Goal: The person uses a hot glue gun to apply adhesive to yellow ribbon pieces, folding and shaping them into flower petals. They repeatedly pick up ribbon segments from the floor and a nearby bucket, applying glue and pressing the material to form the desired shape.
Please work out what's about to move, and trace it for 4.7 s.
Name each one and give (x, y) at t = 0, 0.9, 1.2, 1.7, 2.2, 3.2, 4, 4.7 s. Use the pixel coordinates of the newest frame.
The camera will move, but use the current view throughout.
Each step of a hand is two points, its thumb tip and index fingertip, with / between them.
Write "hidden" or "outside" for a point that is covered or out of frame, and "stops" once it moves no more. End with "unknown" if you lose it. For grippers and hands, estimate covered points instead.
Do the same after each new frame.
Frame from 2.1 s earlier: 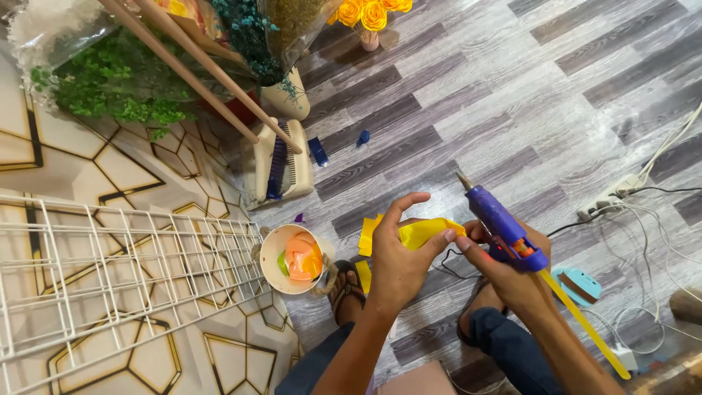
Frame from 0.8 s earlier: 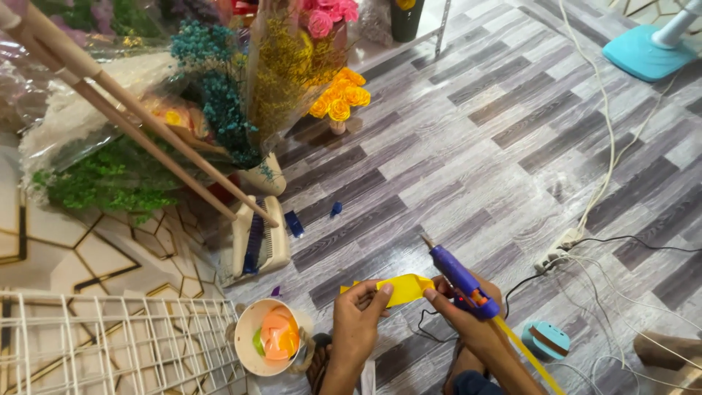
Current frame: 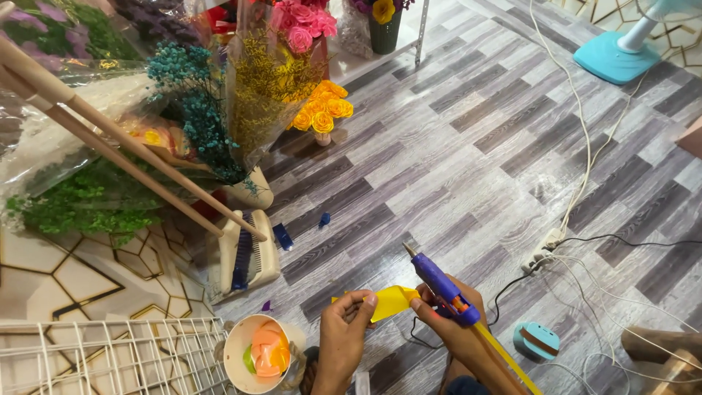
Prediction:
purple hot glue gun: (442, 286) (432, 336) (423, 338) (420, 339) (418, 337) (435, 308) (469, 279) (466, 283)
yellow ribbon piece: (391, 301) (370, 278) (379, 282) (380, 283) (378, 283) (386, 290) (412, 296) (410, 299)
left hand: (374, 295)/(379, 295) (353, 283)/(356, 279) (362, 286)/(364, 283) (363, 287)/(365, 282) (363, 288)/(365, 284) (366, 289)/(367, 283) (397, 303)/(396, 291) (404, 307)/(397, 296)
right hand: (413, 301)/(420, 299) (407, 344)/(418, 349) (403, 343)/(412, 347) (404, 346)/(410, 350) (403, 345)/(413, 351) (415, 317)/(425, 325) (423, 294)/(440, 300) (417, 302)/(434, 304)

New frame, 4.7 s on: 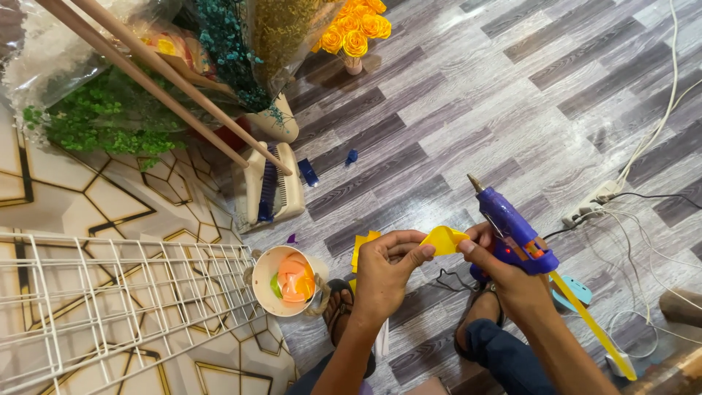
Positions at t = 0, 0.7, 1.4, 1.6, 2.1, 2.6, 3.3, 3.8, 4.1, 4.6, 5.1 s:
purple hot glue gun: (510, 227) (506, 226) (504, 226) (506, 224) (493, 228) (490, 228) (484, 229) stops
yellow ribbon piece: (443, 239) (440, 238) (443, 240) (445, 239) (438, 247) (437, 250) (435, 251) stops
left hand: (436, 247)/(429, 235) (433, 243)/(425, 236) (436, 246)/(428, 234) (428, 244)/(424, 227) (428, 253)/(427, 240) (427, 258)/(427, 241) (428, 261)/(425, 245) (428, 262)/(425, 246) stops
right hand: (451, 243)/(469, 246) (457, 241)/(475, 248) (458, 240)/(473, 246) (460, 240)/(474, 243) (452, 246)/(467, 251) (450, 248)/(465, 252) (447, 248)/(460, 253) stops

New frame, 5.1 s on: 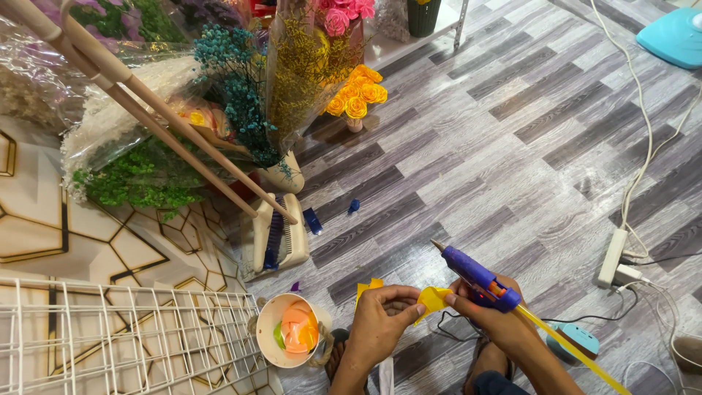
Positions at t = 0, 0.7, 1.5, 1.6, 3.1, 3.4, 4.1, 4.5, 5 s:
purple hot glue gun: (476, 275) (475, 278) (474, 278) (474, 278) (472, 279) (472, 279) (482, 273) (473, 323) (469, 324)
yellow ribbon piece: (433, 300) (433, 301) (432, 302) (432, 302) (430, 304) (430, 304) (431, 296) (417, 268) (418, 269)
left hand: (427, 305)/(424, 295) (425, 306)/(423, 297) (425, 306)/(422, 299) (425, 307)/(422, 300) (422, 305)/(421, 301) (424, 306)/(423, 302) (422, 299)/(420, 292) (407, 274)/(406, 269) (410, 277)/(409, 272)
right hand: (444, 295)/(458, 300) (444, 297)/(459, 303) (442, 298)/(456, 302) (442, 298)/(455, 301) (441, 299)/(452, 303) (440, 299)/(454, 300) (457, 288)/(461, 285) (450, 330)/(472, 346) (449, 331)/(476, 347)

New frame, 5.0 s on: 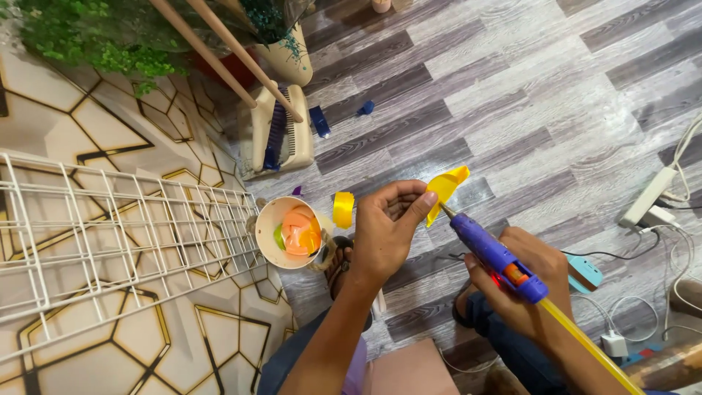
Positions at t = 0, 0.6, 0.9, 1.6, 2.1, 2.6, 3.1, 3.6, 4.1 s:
purple hot glue gun: (494, 255) (494, 256) (492, 228) (553, 209) (559, 207) (554, 205) (550, 209) (600, 195) (573, 190)
yellow ribbon piece: (444, 187) (448, 192) (452, 189) (481, 193) (485, 192) (491, 196) (492, 204) (400, 200) hidden
left hand: (433, 195)/(431, 189) (435, 198)/(433, 192) (435, 198)/(429, 188) (474, 212)/(464, 199) (480, 218)/(469, 203) (488, 229)/(475, 207) (493, 232)/(487, 222) (397, 225)/(399, 224) (301, 227)/(303, 228)
right hand: (468, 259)/(496, 279) (466, 258)/(490, 278) (471, 237)/(491, 255) (477, 219)/(508, 219) (489, 212)/(516, 218) (488, 216)/(512, 213) (479, 213)/(501, 220) (541, 192)/(558, 196) (524, 197)/(540, 204)

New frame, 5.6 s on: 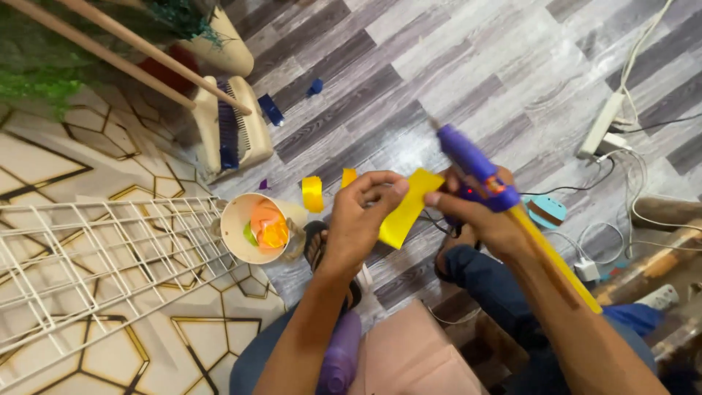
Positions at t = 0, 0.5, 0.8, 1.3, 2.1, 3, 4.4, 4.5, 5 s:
purple hot glue gun: (475, 167) (496, 193) (458, 199) (460, 195) (449, 192) (498, 135) (475, 154) (476, 152) (480, 157)
yellow ribbon piece: (409, 206) (399, 149) (387, 147) (380, 150) (379, 146) (412, 175) (397, 177) (398, 176) (389, 164)
left hand: (406, 184)/(400, 176) (396, 154)/(395, 148) (385, 145)/(386, 139) (379, 145)/(383, 141) (375, 143)/(378, 139) (422, 168)/(422, 160) (430, 175)/(413, 140) (429, 175)/(413, 140) (405, 156)/(372, 120)
right hand: (426, 202)/(449, 194) (457, 193)/(468, 201) (440, 210)/(460, 219) (428, 219)/(449, 217) (429, 209)/(446, 216) (455, 174)/(473, 168) (428, 187)/(449, 185) (426, 183)/(452, 184) (434, 183)/(442, 167)

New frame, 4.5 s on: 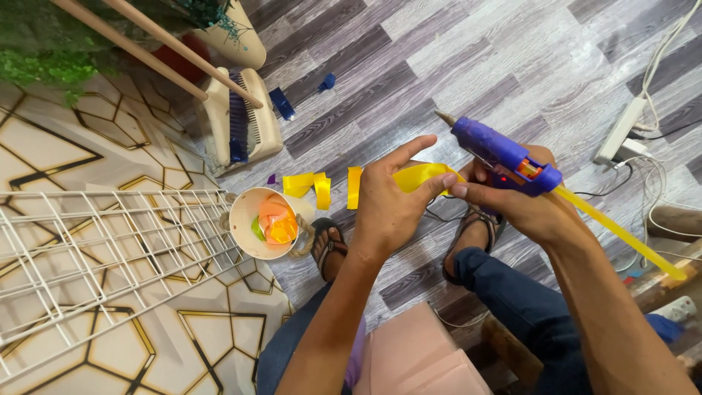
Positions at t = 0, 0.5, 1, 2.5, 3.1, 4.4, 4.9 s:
purple hot glue gun: (502, 154) (507, 159) (473, 198) (510, 142) (504, 147) (513, 146) (517, 180)
yellow ribbon piece: (423, 176) (414, 163) (388, 149) (419, 167) (419, 173) (413, 170) (404, 142)
left hand: (453, 176)/(437, 139) (429, 155)/(395, 117) (403, 142)/(372, 107) (436, 161)/(415, 126) (442, 169)/(422, 130) (436, 164)/(412, 124) (385, 144)/(362, 114)
right hand: (448, 184)/(476, 186) (456, 184)/(465, 168) (441, 203)/(469, 214) (458, 182)/(478, 175) (449, 186)/(475, 180) (452, 175)/(475, 176) (474, 182)/(481, 172)

